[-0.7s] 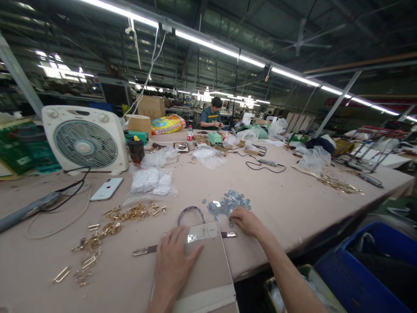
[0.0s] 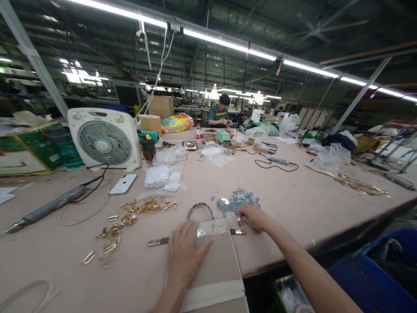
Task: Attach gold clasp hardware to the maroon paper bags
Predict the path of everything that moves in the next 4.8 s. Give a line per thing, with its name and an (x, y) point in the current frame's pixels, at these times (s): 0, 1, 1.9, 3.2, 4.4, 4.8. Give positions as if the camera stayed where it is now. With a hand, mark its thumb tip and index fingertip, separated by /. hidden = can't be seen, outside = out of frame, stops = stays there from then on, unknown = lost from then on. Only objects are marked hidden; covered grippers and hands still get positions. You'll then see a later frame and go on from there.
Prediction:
small silver backing plate: (240, 220) (227, 226) (224, 229) stops
left hand: (205, 239)/(199, 224) (226, 235)/(222, 230) (228, 238)/(222, 227) (227, 242)/(222, 227) (178, 250)/(178, 242) (177, 246)/(178, 245)
right hand: (245, 218)/(241, 220) (230, 226)/(228, 223) (226, 226)/(224, 224) (230, 215)/(229, 215) unknown

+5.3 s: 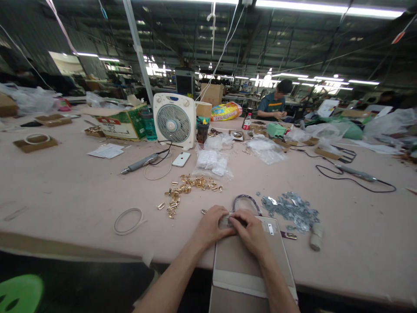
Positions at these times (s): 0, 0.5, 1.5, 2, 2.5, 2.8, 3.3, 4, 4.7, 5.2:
tape-wrapped cylindrical pressing tool: (316, 237) (316, 237) (330, 248) (290, 234) (285, 232) (283, 228) (288, 220) (279, 223) stops
left hand: (236, 233)/(233, 216) (232, 230)/(234, 216) (281, 253)/(281, 234) (282, 248)/(280, 234) (281, 245)/(278, 234) (281, 245)/(276, 232) (285, 247)/(277, 221) (283, 249)/(277, 224) (283, 248)/(276, 224) (257, 235)/(257, 220)
right hand: (233, 219)/(231, 220) (230, 218)/(229, 217) (327, 240)/(331, 236) (318, 221)/(311, 232) (306, 221)/(298, 231) (295, 213)/(289, 225) (299, 198)/(295, 207) (289, 203)/(286, 215) (297, 206)/(292, 220) (297, 203)/(289, 212)

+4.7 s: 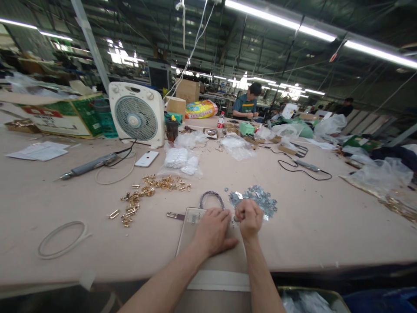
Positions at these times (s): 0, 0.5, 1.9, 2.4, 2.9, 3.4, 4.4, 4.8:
tape-wrapped cylindrical pressing tool: (239, 216) (239, 217) (224, 228) (238, 226) hidden hidden hidden hidden
left hand: (237, 242)/(234, 219) (214, 234)/(214, 218) (209, 229)/(212, 222) (211, 226)/(213, 225) (208, 224)/(213, 222) (209, 218)/(210, 216) (206, 221)/(206, 214) (207, 225)/(210, 213)
right hand: (246, 200)/(243, 214) (249, 197)/(243, 207) (240, 219)/(231, 229) (220, 211)/(219, 211) (212, 220)/(210, 221) (211, 213)/(211, 215) (209, 215)/(208, 216) (210, 218)/(209, 220)

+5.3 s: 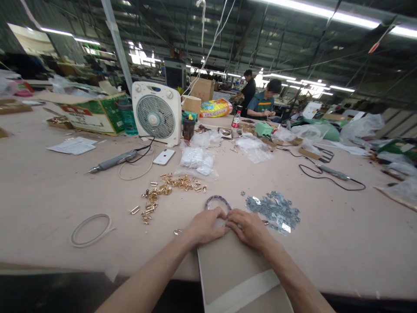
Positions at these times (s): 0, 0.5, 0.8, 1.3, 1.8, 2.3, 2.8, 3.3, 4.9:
tape-wrapped cylindrical pressing tool: hidden (249, 224) (238, 227) (234, 225) (231, 224) (229, 224) (226, 225) (229, 236) (221, 230)
left hand: (227, 230)/(226, 219) (227, 230)/(230, 224) (227, 231)/(230, 226) (226, 232)/(229, 228) (225, 236)/(226, 227) (224, 236)/(221, 230) (224, 235)/(220, 231) (218, 232)/(222, 229) (227, 244)/(225, 232)
right hand: (229, 223)/(227, 225) (271, 206)/(264, 223) (256, 214)/(250, 231) (243, 206)/(241, 223) (235, 202)/(235, 219) (228, 198)/(230, 216) (235, 211)/(234, 230) (247, 229)/(244, 247) (224, 213)/(226, 231)

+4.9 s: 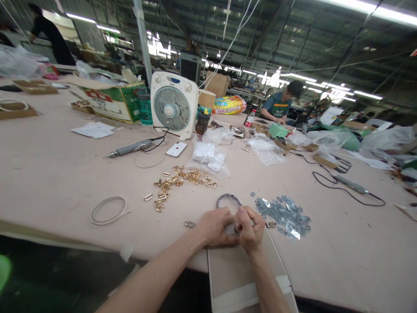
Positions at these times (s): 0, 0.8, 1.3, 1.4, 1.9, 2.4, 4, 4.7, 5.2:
beige bag panel with maroon handle and straps: (242, 268) (242, 268) (242, 268) (242, 268) (242, 268) (242, 268) (246, 273) (234, 273) (234, 273)
tape-wrapped cylindrical pressing tool: (237, 227) (265, 242) (218, 242) (216, 240) (212, 231) hidden (244, 249) (336, 251) hidden
left hand: (240, 241)/(237, 229) (223, 236)/(229, 211) (212, 237)/(223, 229) (210, 236)/(223, 230) (212, 243)/(218, 233) (219, 250)/(221, 227) (223, 256)/(228, 220) (220, 231)/(228, 210) (210, 261)/(210, 232)
right hand: (242, 211)/(242, 229) (288, 233)/(284, 250) (235, 233)/(230, 251) (229, 233)/(223, 251) (214, 213)/(213, 230) unknown

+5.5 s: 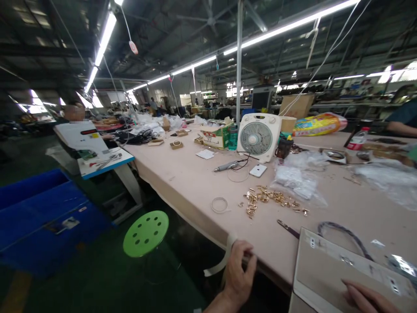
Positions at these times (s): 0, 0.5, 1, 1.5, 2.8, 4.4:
white adhesive tape strip: (223, 261) (225, 244) (226, 277) (213, 244) (267, 270) hidden
left hand: (253, 259)/(252, 249) (229, 234)/(230, 237) (227, 244)/(228, 246) (188, 210)/(190, 206) (271, 255)/(276, 265) unknown

